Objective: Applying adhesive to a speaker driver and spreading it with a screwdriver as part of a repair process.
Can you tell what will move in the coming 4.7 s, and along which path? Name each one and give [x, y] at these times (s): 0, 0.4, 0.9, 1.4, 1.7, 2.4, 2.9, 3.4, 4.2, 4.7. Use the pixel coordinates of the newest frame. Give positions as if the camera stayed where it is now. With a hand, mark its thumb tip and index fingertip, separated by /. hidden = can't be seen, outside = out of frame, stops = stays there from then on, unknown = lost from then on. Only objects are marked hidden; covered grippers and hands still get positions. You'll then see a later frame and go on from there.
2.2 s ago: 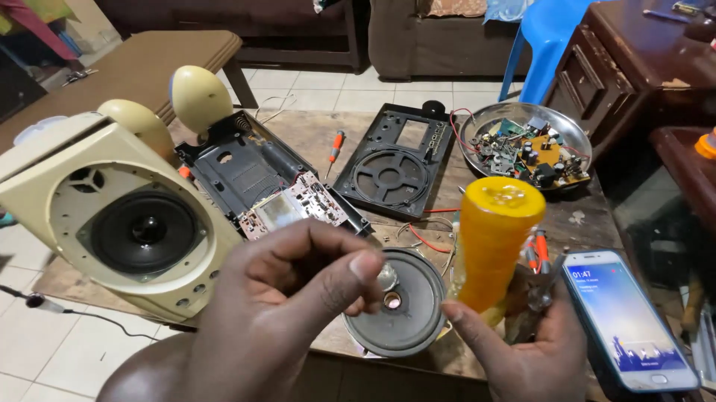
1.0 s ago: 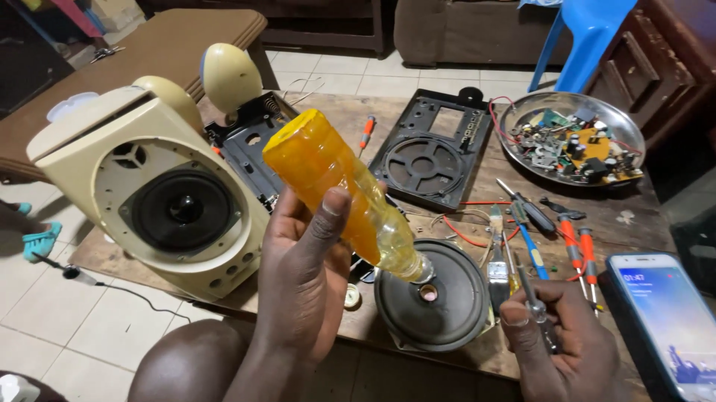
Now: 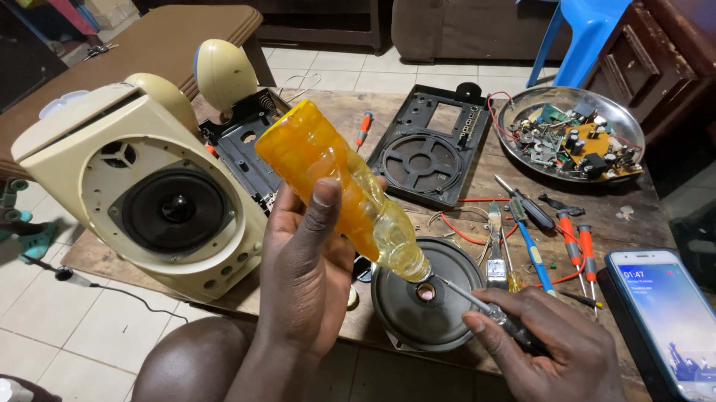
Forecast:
plastic bottle of yellow glue: [339, 188] [337, 181] [333, 189] [330, 196] [323, 202] [293, 223] [304, 225] [323, 230] [346, 231] [312, 222]
clear-handled screwdriver: [492, 312] [492, 311] [493, 307] [487, 308] [485, 309] [481, 328] [477, 328] [455, 327] [455, 328] [468, 327]
left hand: [326, 188]/[335, 153] [324, 190]/[333, 148] [340, 203]/[337, 155] [338, 228]/[343, 160] [316, 224]/[342, 163] [220, 205]/[308, 179] [233, 196]/[303, 181] [258, 199]/[321, 188] [289, 200]/[350, 187] [239, 193]/[311, 178]
right hand: [469, 314]/[476, 291] [467, 317]/[475, 291] [475, 316]/[482, 292] [474, 319]/[479, 293] [474, 318]/[481, 297] [464, 336]/[487, 320] [457, 330]/[475, 313] [451, 343]/[462, 310] [443, 340]/[454, 311] [451, 336]/[460, 308]

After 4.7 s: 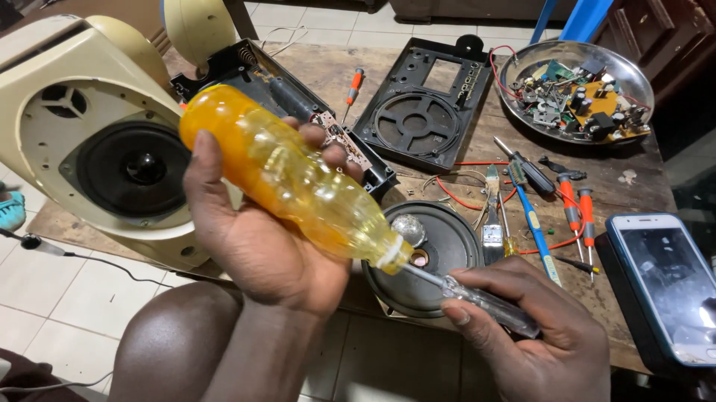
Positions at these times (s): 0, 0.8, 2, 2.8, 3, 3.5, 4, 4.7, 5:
plastic bottle of yellow glue: [291, 179] [228, 163] [225, 165] [224, 169] [224, 170] [230, 168] [236, 167] [309, 186] [324, 184]
clear-handled screwdriver: [464, 295] [493, 279] [481, 295] [430, 315] [433, 318] [440, 312] [466, 311] [487, 285] [482, 284]
left hand: [200, 141]/[290, 128] [122, 142]/[202, 113] [115, 138]/[222, 112] [106, 138]/[213, 107] [109, 138]/[216, 109] [118, 138]/[225, 112] [128, 137]/[232, 116] [225, 147]/[296, 132] [248, 149]/[324, 138]
right hand: [446, 304]/[456, 275] [487, 295]/[487, 271] [465, 297]/[475, 281] [418, 311]/[423, 320] [424, 317]/[431, 339] [440, 316]/[444, 347] [459, 304]/[460, 314] [484, 303]/[510, 279] [478, 295]/[499, 285]

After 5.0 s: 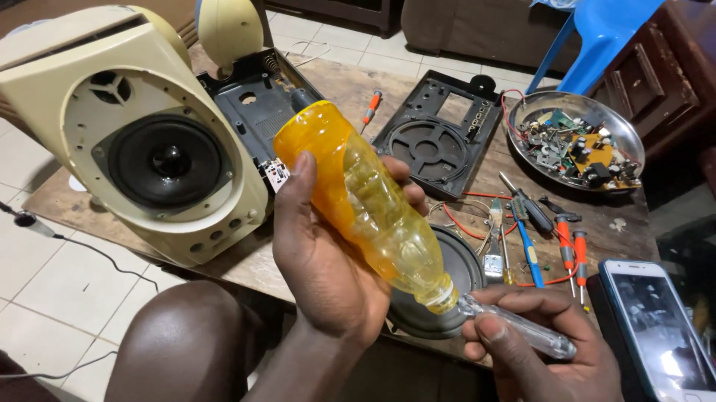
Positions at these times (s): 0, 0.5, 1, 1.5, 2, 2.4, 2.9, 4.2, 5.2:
plastic bottle of yellow glue: [364, 204] [361, 205] [313, 182] [269, 168] [257, 167] [260, 169] [266, 170] [284, 176] [367, 193]
clear-handled screwdriver: [487, 314] [479, 310] [489, 302] [537, 292] [504, 313] [502, 319] [483, 325] [480, 322] [522, 311]
left hand: [300, 163]/[367, 161] [297, 164]/[368, 162] [233, 145]/[306, 129] [182, 140]/[261, 116] [166, 138]/[244, 116] [166, 138]/[247, 115] [174, 138]/[259, 119] [200, 140]/[276, 123] [306, 154]/[358, 141]
right hand: [482, 324]/[503, 317] [489, 316]/[496, 307] [501, 312]/[509, 299] [543, 304]/[556, 292] [502, 324]/[512, 320] [499, 330]/[506, 330] [489, 336]/[491, 342] [487, 341]/[496, 352] [513, 315]/[548, 313]

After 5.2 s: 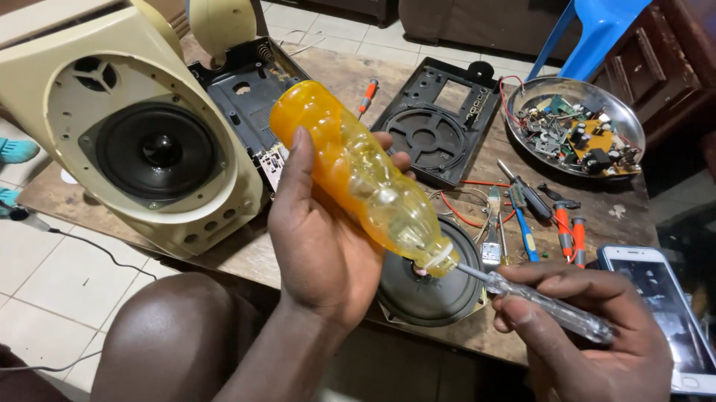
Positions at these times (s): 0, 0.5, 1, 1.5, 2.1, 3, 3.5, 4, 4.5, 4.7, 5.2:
plastic bottle of yellow glue: [361, 176] [385, 182] [374, 177] [315, 151] [303, 151] [302, 149] [305, 151] [312, 155] [338, 169] [357, 174] [379, 181]
clear-handled screwdriver: [520, 295] [515, 286] [509, 283] [529, 269] [507, 283] [507, 283] [505, 283] [510, 284] [522, 275] [505, 273] [500, 275]
left hand: [297, 136]/[351, 123] [322, 142]/[382, 127] [308, 138]/[371, 122] [235, 118]/[302, 102] [217, 117]/[283, 96] [219, 115]/[291, 99] [222, 119]/[292, 99] [234, 122]/[297, 101] [275, 130]/[318, 117] [298, 135]/[344, 126] [320, 140]/[369, 129]
right hand: [510, 300]/[546, 297] [522, 290]/[556, 280] [529, 280]/[543, 275] [540, 272]/[563, 263] [502, 292]/[530, 276] [505, 298]/[535, 278] [509, 297]/[536, 281] [512, 300]/[543, 287] [536, 294]/[580, 276] [513, 284]/[557, 272] [524, 271]/[540, 270]

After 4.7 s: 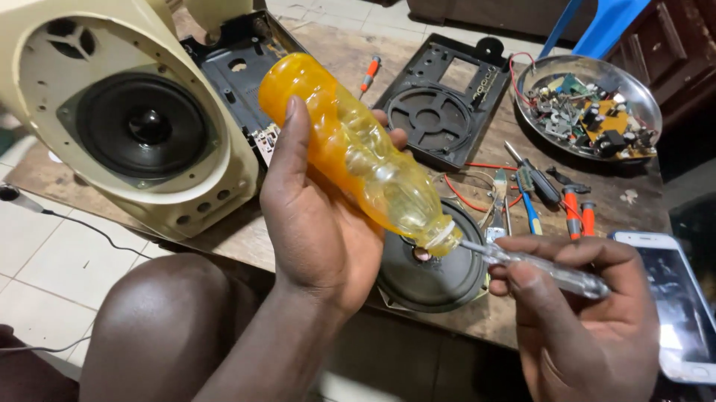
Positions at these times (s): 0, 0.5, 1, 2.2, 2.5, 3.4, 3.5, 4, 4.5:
plastic bottle of yellow glue: [356, 152] [379, 160] [349, 149] [297, 133] [290, 130] [281, 126] [278, 125] [340, 181] [395, 202]
clear-handled screwdriver: [512, 260] [506, 262] [511, 254] [514, 269] [513, 272] [509, 279] [504, 280] [515, 255] [548, 250]
silver speaker dust cap: [415, 229] [415, 229] [415, 229] [415, 229] [415, 229] [415, 229] [415, 229] [414, 230] [449, 239]
left hand: [291, 107]/[343, 100] [315, 112]/[369, 103] [280, 102]/[332, 89] [213, 91]/[277, 78] [203, 89]/[272, 73] [187, 85]/[259, 69] [187, 85]/[258, 69] [287, 102]/[349, 106] [365, 137]/[399, 147]
right hand: [520, 272]/[568, 261] [532, 259]/[549, 258] [540, 254]/[545, 258] [510, 283]/[546, 267] [509, 284]/[544, 268] [508, 291]/[538, 282] [502, 293]/[533, 282] [515, 258]/[550, 250] [569, 239]/[572, 245]

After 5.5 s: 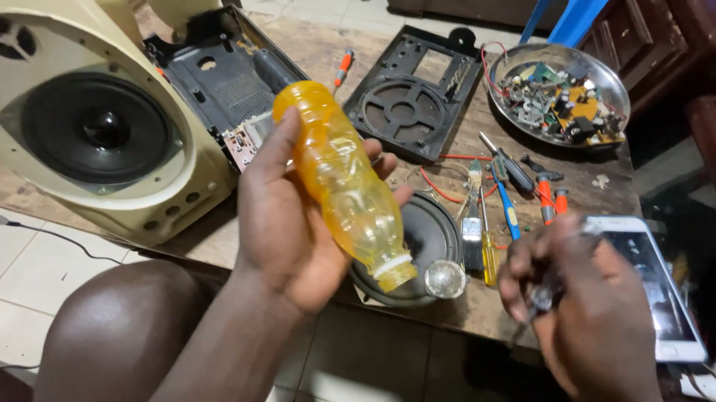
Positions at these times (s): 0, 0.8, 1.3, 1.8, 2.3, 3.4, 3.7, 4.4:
plastic bottle of yellow glue: [345, 184] [296, 168] [264, 136] [297, 165] [337, 181] [229, 140] [170, 133] [184, 116]
clear-handled screwdriver: [543, 296] [558, 259] [589, 257] [494, 247] [471, 250] [506, 230] [526, 232] [480, 199]
silver speaker dust cap: [444, 279] [494, 248] [482, 248] stops
left hand: [291, 112]/[354, 116] [231, 97]/[304, 108] [221, 93]/[247, 78] [237, 104]/[278, 109] [280, 117]/[310, 120] [132, 93]/[187, 87] [47, 85]/[129, 75] [60, 63]/[158, 59]
right hand: [563, 217]/[532, 262] [506, 243]/[512, 243] [663, 227]/[586, 239] [512, 252]/[513, 237] [488, 258]/[506, 234] [525, 241]/[539, 231] [546, 227]/[567, 232] [474, 183]/[502, 169]

